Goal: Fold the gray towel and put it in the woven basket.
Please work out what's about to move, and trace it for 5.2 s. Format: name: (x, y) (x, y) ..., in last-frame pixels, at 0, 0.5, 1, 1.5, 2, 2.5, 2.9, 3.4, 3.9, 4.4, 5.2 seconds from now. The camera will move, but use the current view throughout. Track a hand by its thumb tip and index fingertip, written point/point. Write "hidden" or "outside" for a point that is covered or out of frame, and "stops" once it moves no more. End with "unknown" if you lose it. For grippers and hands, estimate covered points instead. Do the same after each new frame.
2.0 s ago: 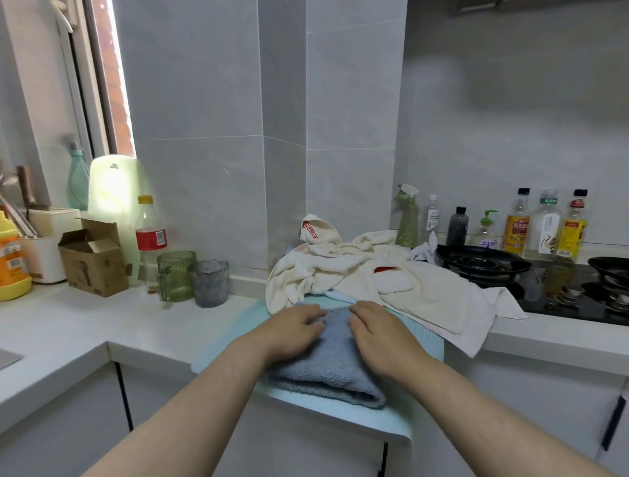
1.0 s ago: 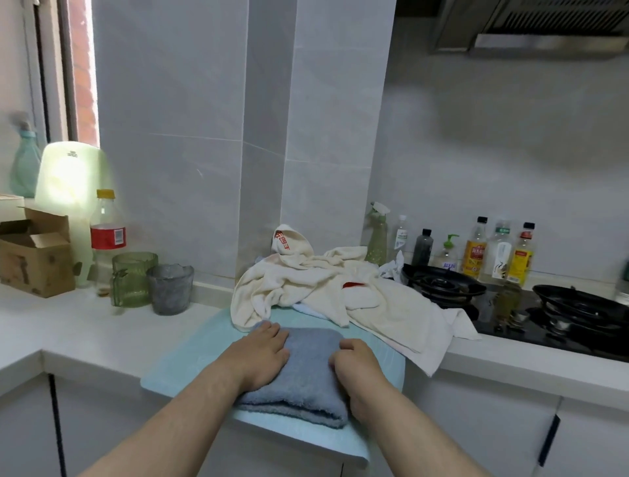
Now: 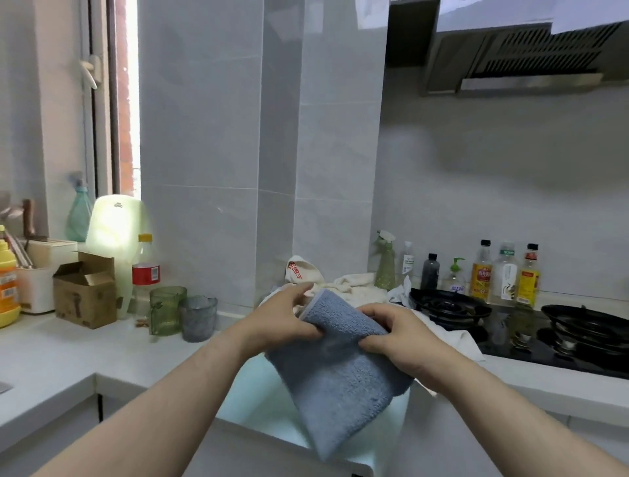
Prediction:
blue-gray towel: (336, 369) (341, 377) (313, 370) (313, 367) (313, 377) (317, 389) (312, 391) (314, 370) stops
left hand: (320, 334)/(321, 293) (311, 331)/(317, 327) (283, 352)/(278, 349) (273, 353)/(280, 351) (283, 338)/(285, 357) (287, 373)/(278, 372) (285, 386)/(277, 366) (289, 363)/(278, 329) (289, 366)/(289, 351) (289, 374)/(289, 351) (288, 360)/(283, 343)
right hand: (363, 347)/(345, 325) (380, 378)/(369, 362) (346, 369)/(348, 362) (345, 360)/(343, 358) (347, 342)/(339, 356) (349, 386)/(340, 374) (347, 384)/(339, 367) (350, 367)/(353, 341) (342, 364)/(331, 356) (335, 375)/(333, 357) (339, 369)/(336, 349)

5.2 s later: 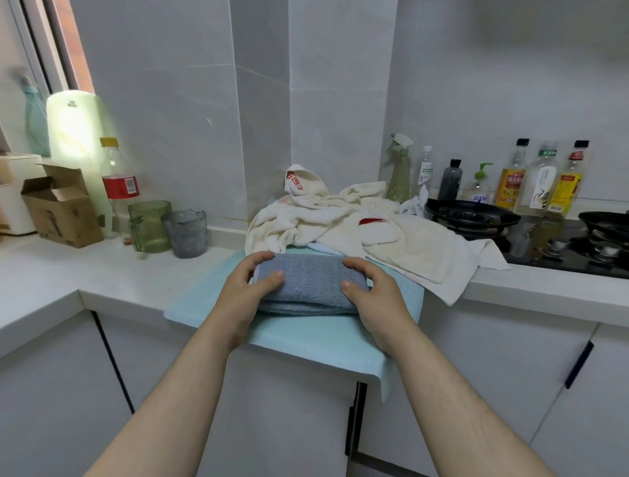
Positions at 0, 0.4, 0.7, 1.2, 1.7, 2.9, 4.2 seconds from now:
blue-gray towel: (311, 282) (309, 282) (310, 280) (310, 267) (289, 50) outside outside
left hand: (283, 272)/(278, 254) (278, 283)/(277, 254) (281, 289)/(278, 256) (284, 276)/(285, 246) (240, 34)/(245, 50) outside outside
right hand: (343, 280)/(340, 259) (340, 279)/(338, 257) (339, 282)/(336, 260) (338, 265)/(336, 244) (343, 68)/(340, 32) unknown

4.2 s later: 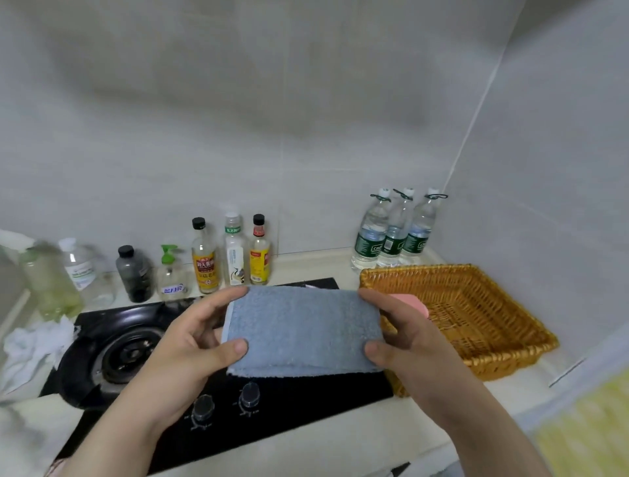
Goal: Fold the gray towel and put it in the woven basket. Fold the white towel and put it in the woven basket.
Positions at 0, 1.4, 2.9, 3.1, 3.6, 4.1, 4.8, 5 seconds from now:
blue-gray towel: (304, 330) (448, 316) (439, 354) (443, 350) (436, 357) (443, 353) (436, 354) (436, 354)
left hand: (253, 360)/(250, 296) (421, 337)/(418, 309) (413, 355)/(398, 336) (411, 344)/(401, 327) (402, 355)/(395, 326) (428, 372)/(408, 318) (424, 340)/(414, 328) (420, 311)/(412, 300)
right hand: (362, 351)/(358, 300) (466, 322)/(454, 300) (450, 364)/(443, 345) (458, 355)/(446, 340) (460, 363)/(427, 315) (462, 366)/(427, 319) (453, 342)/(431, 322) (447, 318)/(432, 307)

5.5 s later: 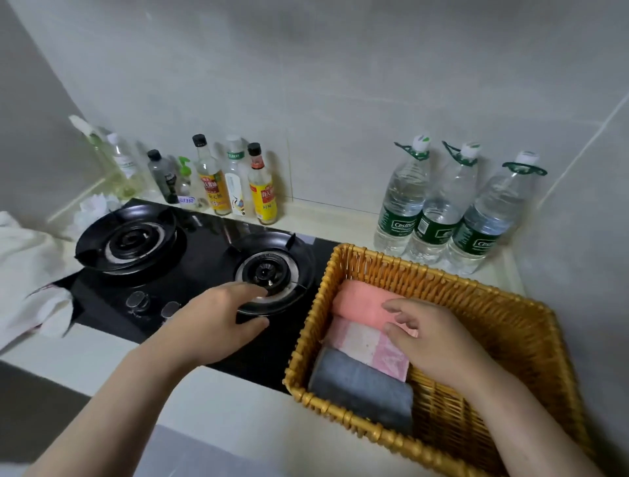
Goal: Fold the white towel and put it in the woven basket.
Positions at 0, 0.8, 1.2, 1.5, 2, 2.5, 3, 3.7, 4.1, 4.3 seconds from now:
left hand: (267, 317)/(270, 285) outside unknown
right hand: (383, 324)/(378, 300) outside outside unknown

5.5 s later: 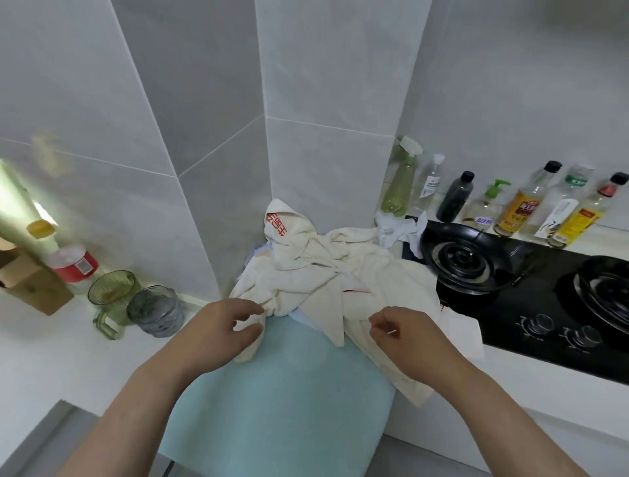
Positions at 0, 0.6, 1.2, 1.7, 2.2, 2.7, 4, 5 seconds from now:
white towel with red lettering: (290, 290) (290, 290) (292, 304) (294, 319) (290, 367) outside (271, 417) (286, 448)
left hand: (259, 324)/(267, 311) (281, 294)/(278, 270) (289, 332)/(295, 330) (280, 354)/(278, 353) (270, 401)/(258, 397) outside (260, 404)/(262, 391) (247, 405)/(242, 409)
right hand: (373, 328)/(367, 327) (333, 316)/(328, 311) (329, 321)/(338, 290) (325, 331)/(324, 337) (321, 402)/(334, 402) outside (271, 452)/(291, 443) outside

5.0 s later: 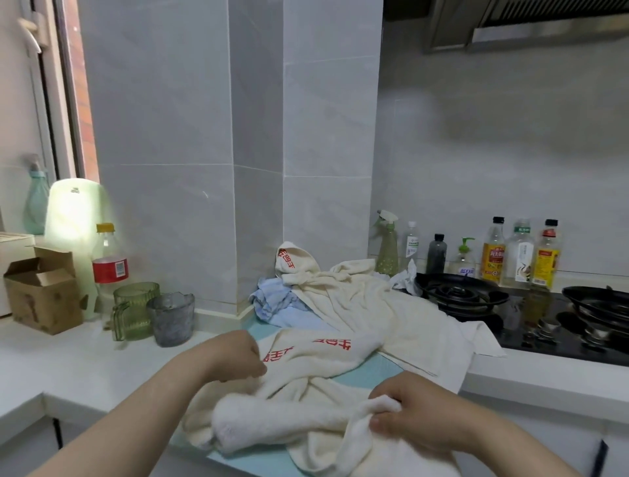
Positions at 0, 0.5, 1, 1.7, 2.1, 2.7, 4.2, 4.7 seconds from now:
white towel with red lettering: (305, 403) (310, 406) (289, 413) (295, 386) (323, 343) (323, 337) (288, 329) (280, 378)
left hand: (260, 370)/(254, 376) (272, 327)/(275, 319) (255, 351)/(259, 336) (287, 302)/(283, 312) (280, 235)/(262, 247) (256, 249)/(248, 248) (206, 278)/(202, 279) (201, 329)/(198, 314)
right hand: (368, 418)/(376, 424) (363, 389)/(355, 393) (330, 360)/(343, 390) (347, 361)/(355, 358) (380, 251)/(382, 268) (346, 261)/(341, 256) (358, 219)/(365, 233) (362, 302)/(364, 312)

